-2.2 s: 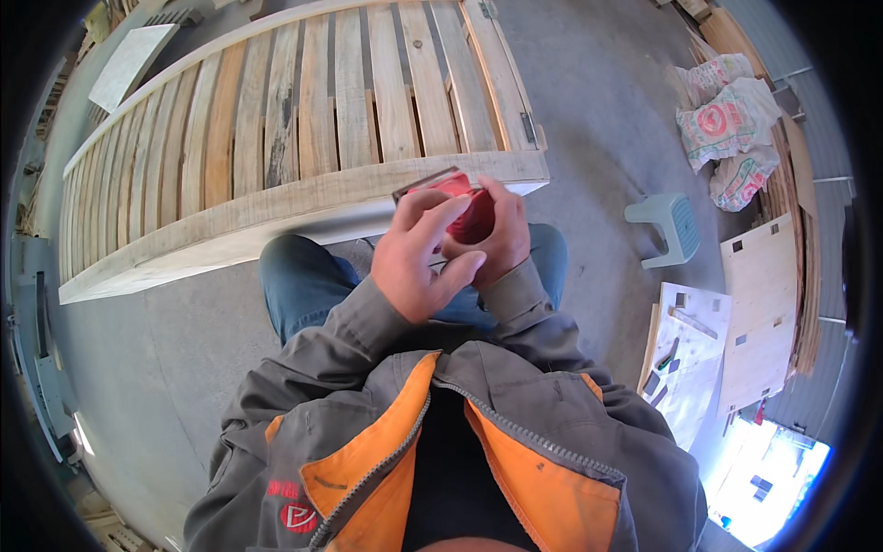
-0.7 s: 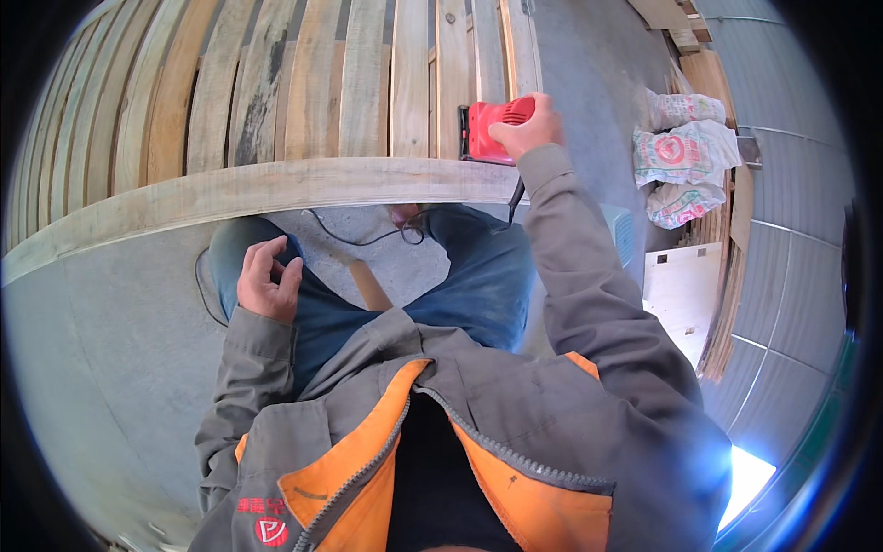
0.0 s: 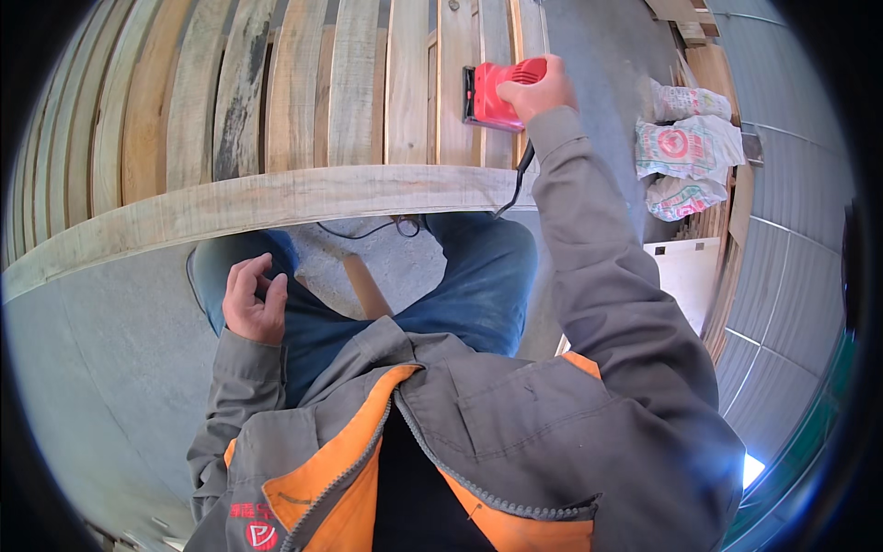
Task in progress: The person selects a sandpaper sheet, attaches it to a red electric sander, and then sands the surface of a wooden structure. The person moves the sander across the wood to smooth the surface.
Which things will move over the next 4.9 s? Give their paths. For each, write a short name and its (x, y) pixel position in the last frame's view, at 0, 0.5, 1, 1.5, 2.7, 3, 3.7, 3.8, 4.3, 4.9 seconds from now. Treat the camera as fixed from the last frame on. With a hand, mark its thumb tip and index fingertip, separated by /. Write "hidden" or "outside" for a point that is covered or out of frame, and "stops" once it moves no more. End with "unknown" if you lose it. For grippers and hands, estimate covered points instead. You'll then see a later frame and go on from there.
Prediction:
red electric sander: (501, 94) (487, 44) (502, 103) (504, 132) (487, 6) outside (488, 29) (489, 43) (506, 111) (501, 55)
left hand: (279, 279)/(268, 257) (250, 270)/(239, 250) (248, 259)/(237, 244) (251, 255)/(240, 239) (240, 261)/(236, 243) (237, 263)/(236, 244) (239, 254)/(236, 242) stops
right hand: (504, 85)/(536, 62) (490, 34)/(520, 16) (508, 94)/(540, 73) (506, 126)/(541, 95) outside outside (489, 18)/outside (492, 33)/(518, 12) (511, 107)/(539, 78) (503, 47)/(529, 28)

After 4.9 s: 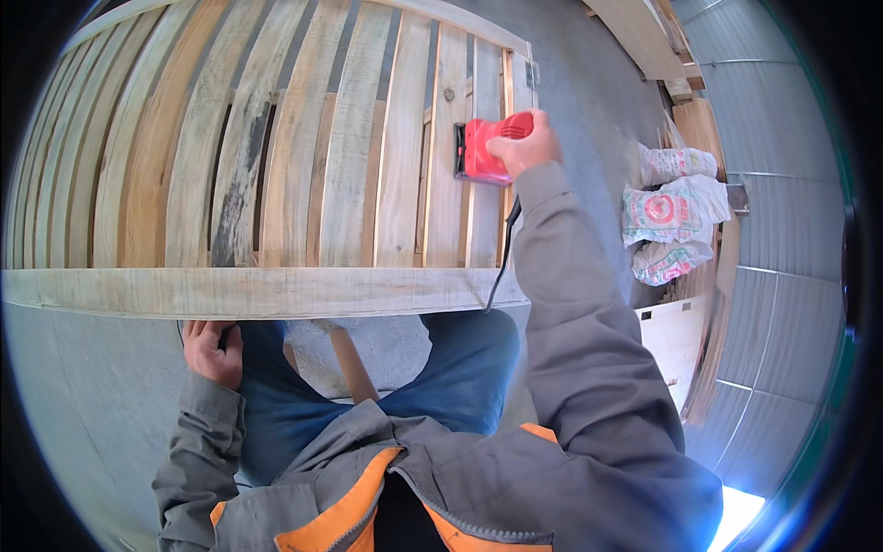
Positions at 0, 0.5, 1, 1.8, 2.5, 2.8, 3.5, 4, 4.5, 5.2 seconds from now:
red electric sander: (491, 149) (481, 81) (474, 94) (484, 206) (482, 145) (477, 102) (456, 147) (414, 206) (402, 200) (418, 105)
right hand: (493, 141)/(521, 118) (481, 66)/(505, 47) (477, 81)/(501, 60) (487, 203)/(521, 168) (487, 122)/(521, 101) (476, 72)/(507, 59) (458, 115)/(491, 109) (410, 183)/(451, 160) (399, 180)/(441, 150) (413, 76)/(449, 61)

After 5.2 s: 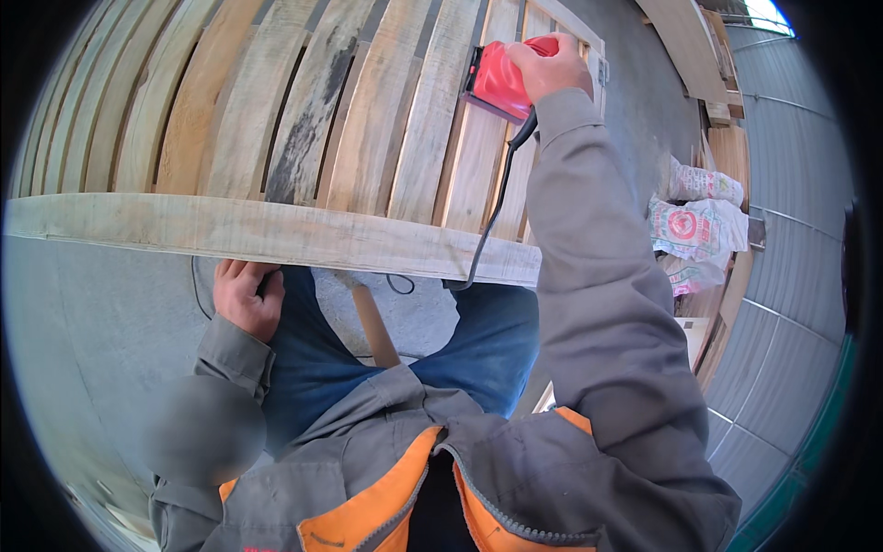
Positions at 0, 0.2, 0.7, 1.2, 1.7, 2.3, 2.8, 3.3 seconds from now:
red electric sander: (506, 77) (505, 62) (510, 33) (491, 125) (482, 183) (465, 60) (473, 18) (464, 27)
right hand: (511, 48)/(543, 43) (510, 30)/(542, 24) (510, 3)/(533, 8) (497, 100)/(526, 92) (490, 164)/(525, 142) (467, 32)/(504, 26) outside outside

